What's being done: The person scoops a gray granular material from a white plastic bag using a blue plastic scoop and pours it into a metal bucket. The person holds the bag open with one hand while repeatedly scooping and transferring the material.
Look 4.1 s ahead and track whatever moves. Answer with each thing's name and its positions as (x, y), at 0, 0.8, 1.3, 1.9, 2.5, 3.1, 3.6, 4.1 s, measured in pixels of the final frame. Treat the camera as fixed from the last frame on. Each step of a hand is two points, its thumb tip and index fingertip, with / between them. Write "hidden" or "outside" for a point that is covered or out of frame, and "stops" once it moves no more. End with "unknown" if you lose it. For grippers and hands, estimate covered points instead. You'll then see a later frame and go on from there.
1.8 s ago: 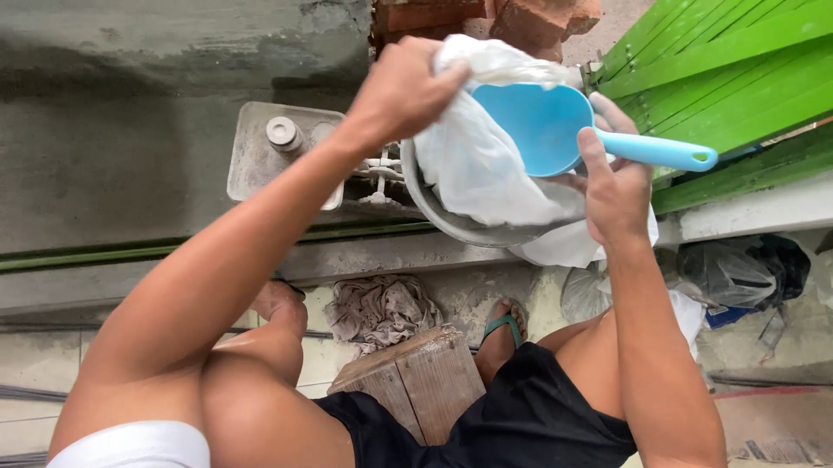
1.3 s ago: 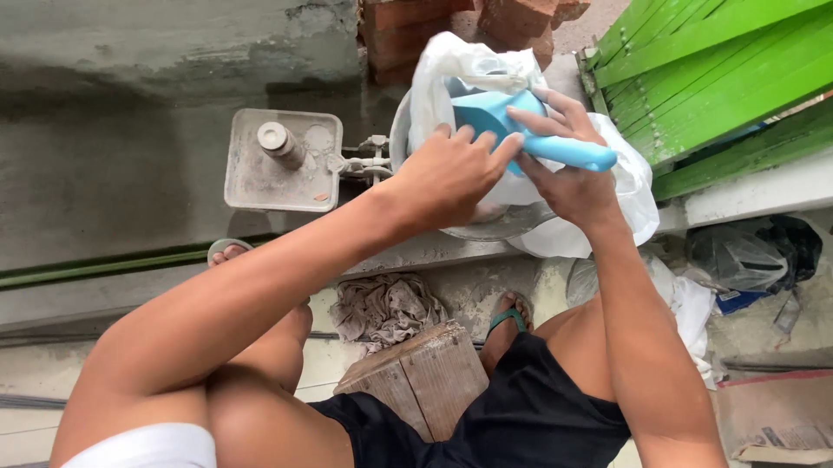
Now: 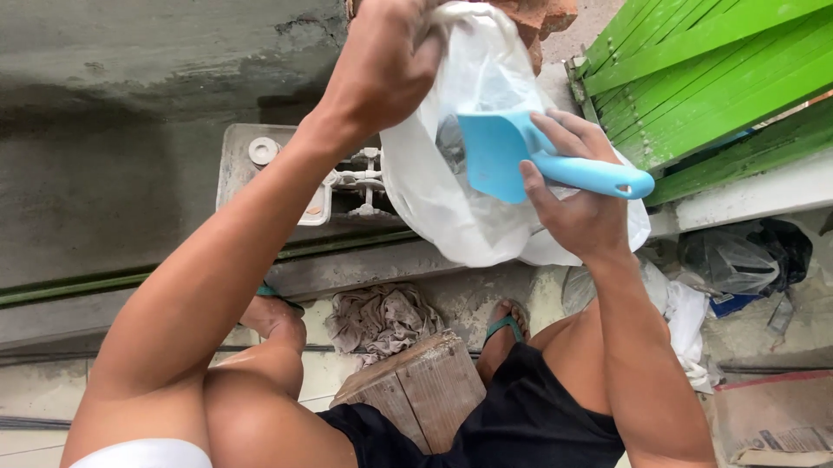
blue plastic scoop: (531, 159) (493, 150) (514, 155) (542, 145) (685, 138) (809, 248) (719, 222) (797, 163)
large white plastic bag: (462, 143) (478, 132) (456, 145) (467, 140) (527, 137) stops
small white plastic bag of gray powder: (599, 227) (599, 227) (599, 227) (599, 227) (599, 227) (636, 214) (620, 207) (602, 216)
left hand: (436, 22)/(443, 38) (448, 52)/(435, 64) (449, 35)/(471, 26) (433, 29)/(462, 4) unknown
right hand: (525, 163)/(533, 118) (474, 168)/(474, 135) (500, 154)/(500, 127) (569, 140)/(566, 113) (775, 175)/(738, 135) outside (704, 238)/(722, 205) outside

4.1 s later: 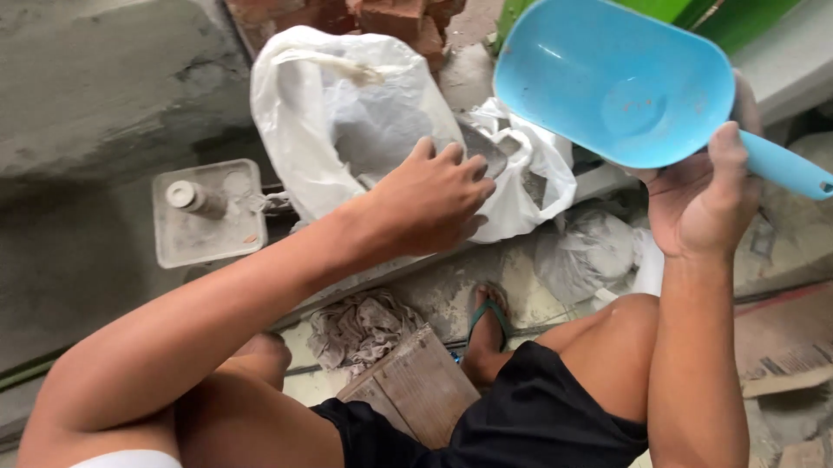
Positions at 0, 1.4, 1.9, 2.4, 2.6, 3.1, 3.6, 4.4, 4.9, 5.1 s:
blue plastic scoop: (638, 94) (391, 132) (355, 172) (389, 150) (390, 140) (459, 101) (447, 126) (410, 156) (423, 128) (419, 123)
large white plastic bag: (349, 120) (324, 121) (360, 183) (373, 146) (372, 146) (363, 170) (384, 158) (352, 166) (337, 154) (337, 151)
left hand: (485, 221)/(484, 187) (339, 217)/(344, 194) (338, 135)/(352, 74) (328, 68)/(335, 45) (316, 57)/(321, 31) (388, 195)/(387, 158) (349, 239)/(369, 227) (295, 155)/(303, 155) (309, 70)/(319, 64) (301, 73)/(312, 67)
right hand: (724, 129)/(726, 73) (382, 144)/(364, 116) (341, 199)/(320, 158) (381, 155)/(370, 124) (380, 147)/(369, 118) (415, 119)/(431, 114) (419, 134)/(442, 122) (396, 173)/(402, 160) (416, 125)/(424, 133) (427, 111)/(428, 113)

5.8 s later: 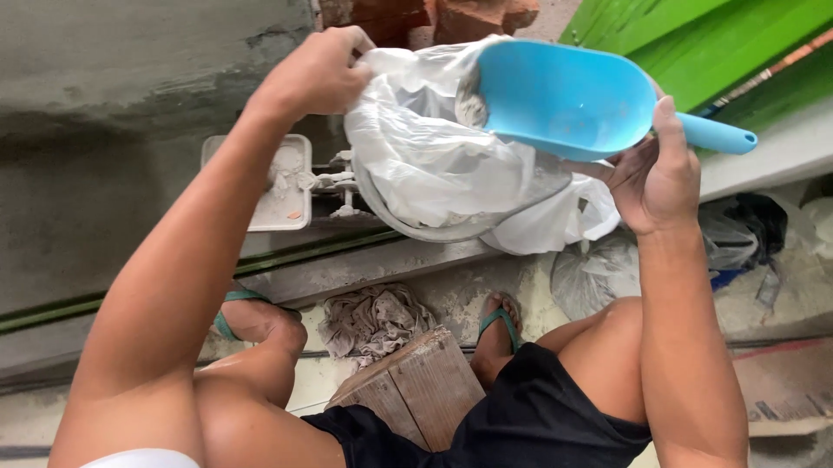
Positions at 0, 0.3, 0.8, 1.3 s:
blue plastic scoop: (588, 104) (684, 110) (757, 201) (670, 194)
large white plastic bag: (436, 137) (465, 136) stops
small white plastic bag of gray powder: (553, 214) (553, 214) (622, 204) (604, 194)
left hand: (371, 72)/(376, 60) (409, 44)/(396, 36) (578, 187)/(618, 178) (549, 193)/(557, 187)
right hand: (666, 106)/(628, 76) (777, 134)/(723, 101) outside/(803, 176) (675, 206)/(678, 173)

